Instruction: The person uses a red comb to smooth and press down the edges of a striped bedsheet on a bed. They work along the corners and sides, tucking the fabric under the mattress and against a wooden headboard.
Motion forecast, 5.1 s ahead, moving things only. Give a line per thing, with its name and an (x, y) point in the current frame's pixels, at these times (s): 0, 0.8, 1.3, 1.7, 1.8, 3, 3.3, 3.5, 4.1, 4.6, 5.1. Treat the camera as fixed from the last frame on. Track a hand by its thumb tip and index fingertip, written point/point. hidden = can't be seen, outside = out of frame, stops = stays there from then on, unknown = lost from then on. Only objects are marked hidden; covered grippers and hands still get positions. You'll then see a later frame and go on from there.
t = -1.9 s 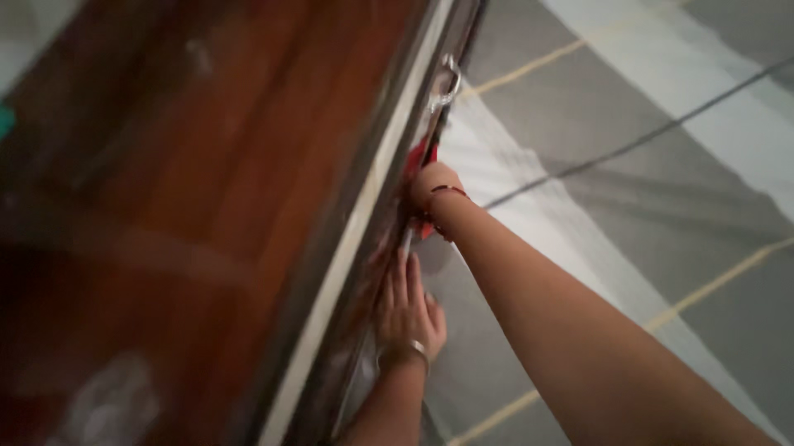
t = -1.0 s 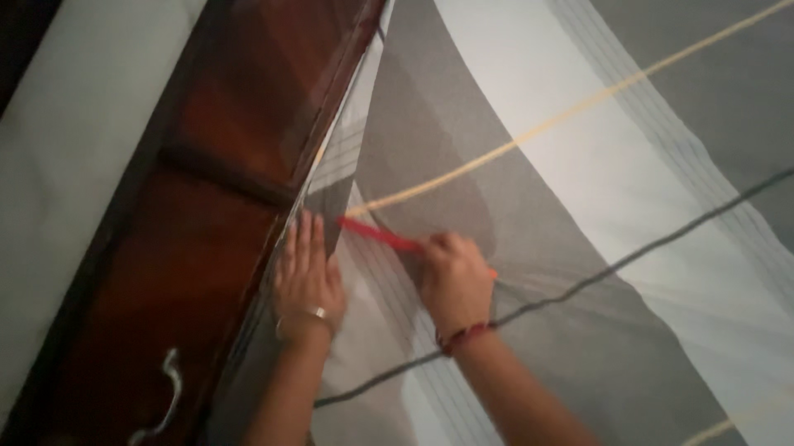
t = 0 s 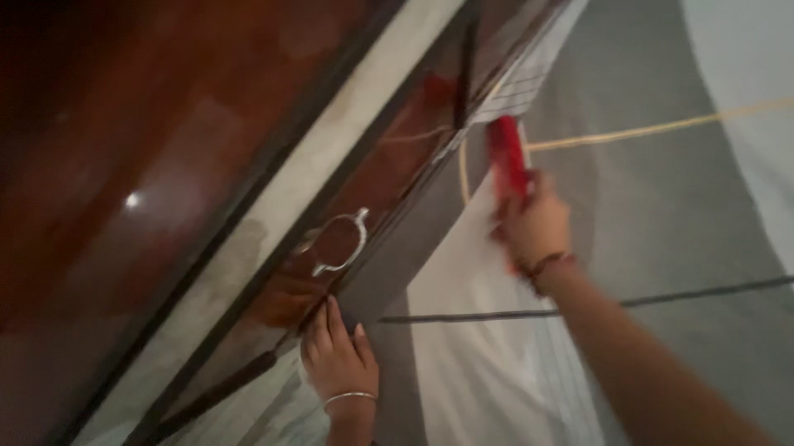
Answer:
red comb: (512, 186) (447, 219) (434, 247) (406, 257) (407, 256) (464, 191) (461, 180) (475, 175) (401, 324) (337, 307) (300, 338)
grey and white striped bedsheet: (620, 223) (594, 196) (607, 198) (589, 197) (584, 202) (689, 164) (645, 182) (606, 169) (528, 252) (468, 242) (491, 256)
left hand: (356, 324)/(329, 299) (415, 281)/(380, 246) (423, 259)/(402, 263) (382, 309)/(346, 278) (381, 309)/(347, 277) (320, 361)/(305, 343) (331, 359)/(305, 328) (331, 357)/(306, 324) (306, 338)/(293, 330) (316, 289)/(317, 297) (270, 315)/(275, 313)
right hand: (510, 191)/(516, 175) (441, 215)/(439, 226) (407, 211)/(412, 217) (399, 251)/(396, 265) (400, 253)/(402, 268) (453, 191)/(453, 199) (457, 197)/(461, 194) (442, 169)/(449, 175) (375, 301)/(375, 313) (316, 293)/(314, 305) (306, 291)/(310, 301)

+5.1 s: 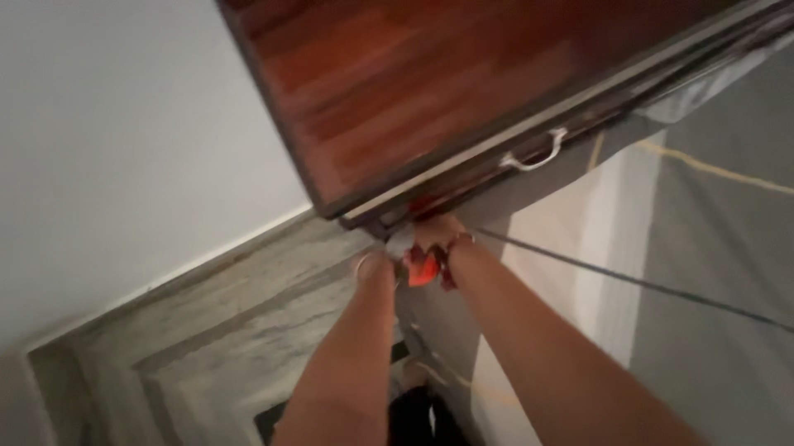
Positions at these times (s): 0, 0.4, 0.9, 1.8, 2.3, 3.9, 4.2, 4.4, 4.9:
red comb: (422, 263) (626, 232) (649, 122) (495, 253) (665, 293) (551, 445) (672, 393) outside outside
grey and white striped bedsheet: (633, 248) (691, 231) (607, 244) (664, 294) (602, 312) (667, 392) (675, 391) (669, 386) (750, 314)
left hand: (386, 240)/(387, 241) (449, 273)/(450, 257) (504, 245)/(490, 196) (466, 257)/(479, 218) (426, 291)/(420, 265) (492, 349)/(513, 308) (499, 315)/(510, 285) (548, 297)/(565, 266) (560, 282)/(582, 253)
right hand: (445, 224)/(443, 234) (603, 240)/(604, 245) (630, 115)/(648, 115) (482, 257)/(536, 210) (655, 305)/(662, 305) outside (687, 422)/(688, 420) outside outside

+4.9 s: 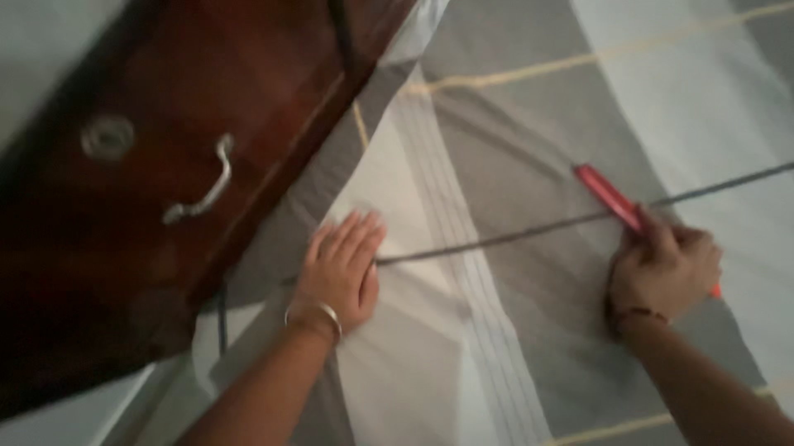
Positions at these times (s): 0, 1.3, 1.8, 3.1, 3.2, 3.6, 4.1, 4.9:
red comb: (639, 223) (464, 416) outside (349, 441) (333, 445) (644, 333) (552, 294) (558, 441)
grey and white striped bedsheet: (533, 223) (772, 381) (733, 374) (673, 316) (684, 300) (752, 194) (752, 194) (602, 334)
left hand: (371, 269)/(379, 227) (388, 231)/(385, 187) (392, 266)/(400, 254) (259, 278)/(240, 249) (275, 273)/(254, 240) (530, 235)/(538, 185) (535, 267)/(556, 229) (444, 384)/(466, 327)
right hand: (648, 245)/(637, 227) (458, 424)/(470, 418) outside outside/(339, 435) outside/(351, 439) (635, 332)/(634, 316) (579, 317)/(570, 297) (550, 440)/(548, 420)

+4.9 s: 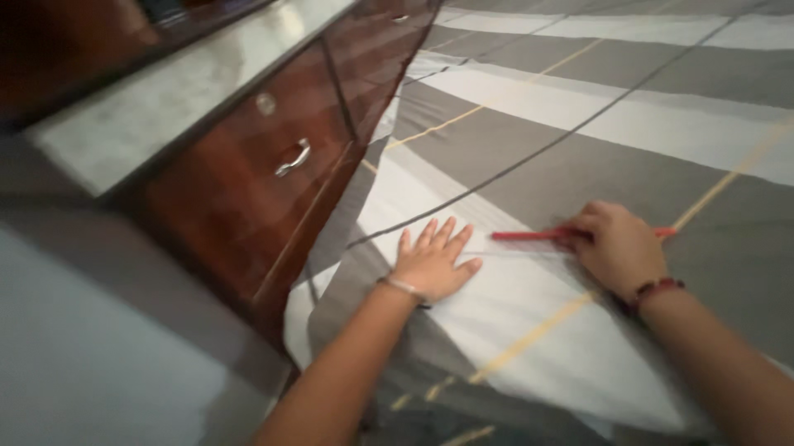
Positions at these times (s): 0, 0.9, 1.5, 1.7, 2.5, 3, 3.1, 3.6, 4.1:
red comb: (573, 235) (520, 422) (486, 327) (432, 340) (424, 336) (413, 362) (408, 366) (368, 412) outside
grey and white striped bedsheet: (558, 198) (545, 296) (551, 263) (530, 266) (521, 245) (520, 245) (518, 247) (511, 267) (500, 272)
left hand: (479, 261)/(469, 223) (347, 354)/(355, 350) (329, 387)/(350, 374) (336, 388)/(345, 380) (345, 358)/(336, 362) (323, 367)/(341, 354) (319, 366)/(338, 355) (307, 393)/(316, 395) (251, 400)/(256, 399)
right hand: (567, 237)/(558, 231) (520, 431)/(519, 411) (470, 324)/(467, 310) (414, 340)/(410, 328) (408, 340)/(402, 329) (405, 370)/(387, 351) (402, 373)/(381, 354) (369, 418)/(343, 388) (382, 442)/(371, 427)

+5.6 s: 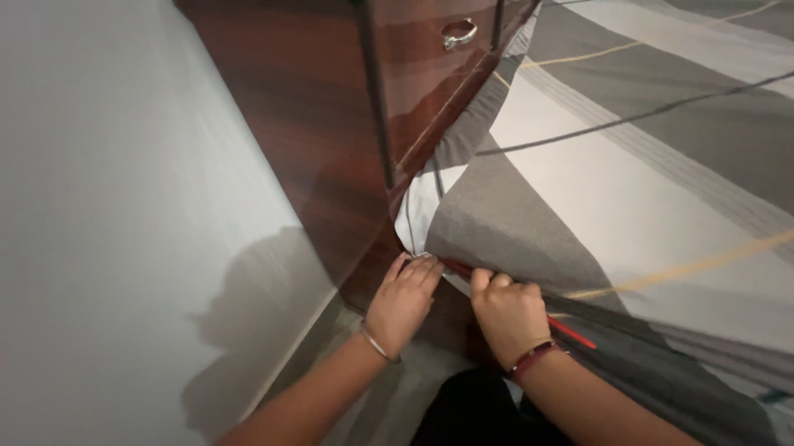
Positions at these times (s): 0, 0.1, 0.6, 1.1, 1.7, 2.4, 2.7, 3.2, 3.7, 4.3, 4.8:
red comb: (515, 304) (515, 303) (534, 326) (514, 315) (515, 299) (499, 301) (505, 312) (500, 320) (486, 307) (488, 313) (511, 320)
grey and white striped bedsheet: (614, 198) (619, 202) (630, 219) (613, 231) (610, 223) (587, 212) (551, 214) (590, 224) (584, 227) (578, 219) (617, 233)
left hand: (431, 297)/(441, 263) (430, 299)/(440, 263) (427, 277)/(441, 259) (436, 291)/(448, 263) (419, 269)/(437, 253) (418, 268)/(421, 249) (423, 268)/(424, 257) (410, 289)/(422, 261) (410, 285)/(423, 261) (416, 282)/(418, 263) (428, 296)/(445, 266)
right hand: (492, 291)/(494, 285) (491, 291)/(492, 284) (520, 313)/(510, 291) (489, 295)/(503, 284) (491, 283)/(493, 284) (476, 277)/(482, 277) (478, 283)/(480, 290) (472, 295)/(474, 298) (465, 287)/(472, 280) (473, 295)/(473, 294) (511, 325)/(512, 309)

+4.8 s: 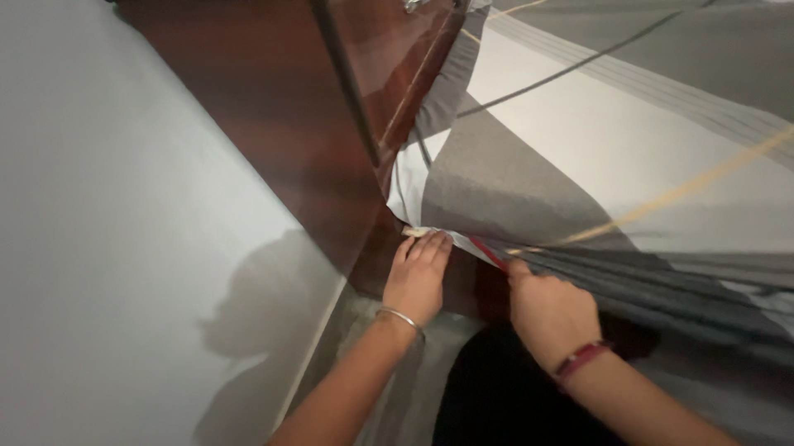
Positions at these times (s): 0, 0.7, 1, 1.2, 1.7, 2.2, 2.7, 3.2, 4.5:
red comb: (521, 279) (498, 338) (498, 335) (498, 318) (514, 274) (504, 318) (519, 312) (500, 315) (622, 330)
grey and white striped bedsheet: (614, 173) (639, 165) (640, 171) (629, 179) (641, 148) (648, 168) (641, 161) (648, 173) (698, 165)
left hand: (435, 270)/(447, 238) (436, 285)/(452, 235) (431, 274)/(457, 238) (432, 271)/(455, 238) (440, 253)/(452, 242) (425, 275)/(444, 244) (459, 276)/(475, 235) (446, 272)/(457, 235) (540, 276)/(551, 262)
right hand: (521, 283)/(520, 268) (471, 306)/(481, 322) (471, 295)/(468, 296) (468, 277)/(467, 280) (483, 247)/(481, 240) (473, 275)/(471, 281) (488, 267)/(487, 276) (475, 265)/(473, 273) (609, 325)/(605, 310)

